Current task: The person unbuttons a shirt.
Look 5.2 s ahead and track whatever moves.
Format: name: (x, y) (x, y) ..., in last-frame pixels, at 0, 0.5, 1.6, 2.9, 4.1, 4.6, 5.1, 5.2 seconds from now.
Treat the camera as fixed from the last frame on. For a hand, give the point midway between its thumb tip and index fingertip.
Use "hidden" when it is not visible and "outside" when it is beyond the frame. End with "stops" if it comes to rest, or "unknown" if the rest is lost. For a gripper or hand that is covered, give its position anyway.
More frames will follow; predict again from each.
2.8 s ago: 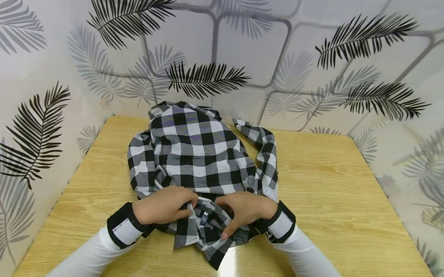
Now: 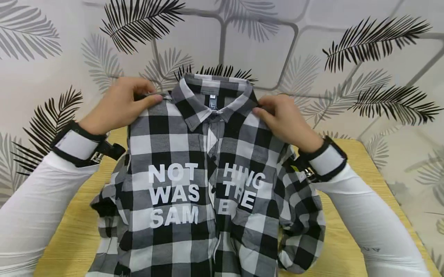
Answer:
black and white plaid shirt: (211, 200) (205, 210) (205, 194) (208, 180) (208, 181) (207, 183) (205, 190) (205, 193)
left hand: (166, 101) (156, 129) (156, 134) (180, 162) (176, 169) (188, 199) (167, 182) (173, 181)
right hand: (254, 113) (258, 140) (270, 153) (249, 177) (253, 176) (246, 178) (269, 198) (263, 191)

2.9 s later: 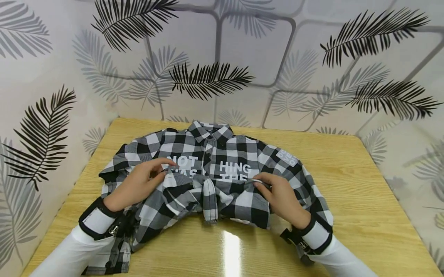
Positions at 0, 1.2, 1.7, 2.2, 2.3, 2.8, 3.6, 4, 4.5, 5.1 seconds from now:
black and white plaid shirt: (208, 185) (208, 186) (208, 187) (206, 199) (207, 201) (207, 203) (207, 202) (206, 202) (206, 209) (208, 209)
left hand: (178, 168) (174, 174) (188, 205) (167, 192) (173, 190) (191, 211) (192, 179) (199, 160) (198, 170) (215, 156)
right hand: (251, 180) (254, 179) (246, 180) (273, 204) (266, 196) (244, 237) (229, 191) (221, 166) (220, 178) (220, 177)

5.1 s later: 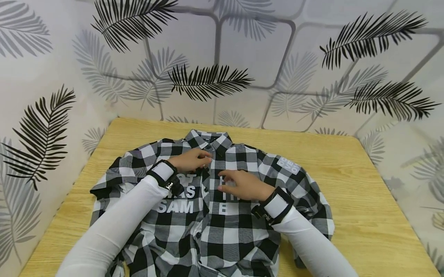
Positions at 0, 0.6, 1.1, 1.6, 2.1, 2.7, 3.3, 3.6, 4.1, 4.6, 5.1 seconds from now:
left hand: (214, 157) (216, 159) (216, 163) (209, 156) (205, 152) (208, 152) (206, 155) (206, 158) (205, 157) (207, 156) (200, 147)
right hand: (220, 177) (220, 146) (219, 151) (214, 155) (214, 154) (211, 155) (210, 155) (209, 155) (208, 159) (209, 157) (204, 163)

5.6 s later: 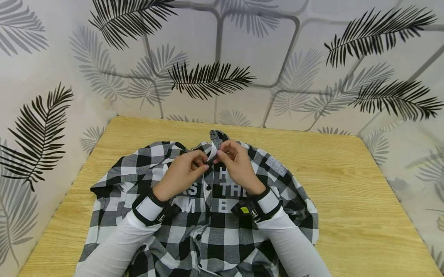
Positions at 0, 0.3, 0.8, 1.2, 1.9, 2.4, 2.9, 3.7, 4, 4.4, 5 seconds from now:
left hand: (211, 162) (207, 161) (207, 162) (204, 164) (205, 163) (206, 161) (205, 162) (208, 160) (211, 160) (209, 159) (206, 150)
right hand: (219, 151) (214, 156) (210, 164) (209, 164) (210, 164) (209, 163) (207, 165) (208, 168) (215, 162) (218, 150) (213, 158)

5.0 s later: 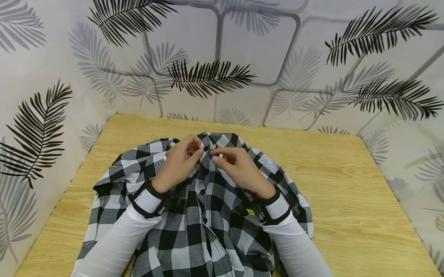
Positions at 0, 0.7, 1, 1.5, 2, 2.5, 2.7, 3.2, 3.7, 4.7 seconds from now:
left hand: (205, 149) (207, 154) (211, 156) (212, 159) (210, 161) (212, 154) (212, 154) (205, 145) (214, 161) (211, 153)
right hand: (213, 157) (212, 158) (215, 158) (214, 159) (214, 162) (214, 158) (209, 160) (219, 149) (223, 142) (216, 153)

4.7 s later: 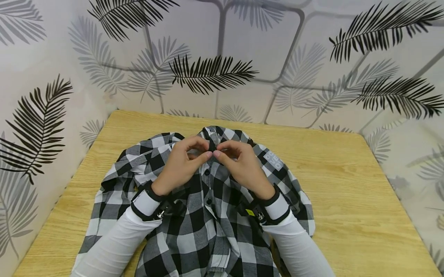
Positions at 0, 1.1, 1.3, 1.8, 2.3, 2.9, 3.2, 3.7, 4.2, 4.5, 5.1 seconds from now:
left hand: (213, 151) (211, 154) (211, 153) (213, 151) (213, 152) (214, 177) (213, 162) (208, 145) (209, 149) (210, 151) (211, 152)
right hand: (218, 151) (213, 154) (214, 154) (216, 153) (214, 154) (229, 142) (225, 139) (218, 147) (218, 151) stops

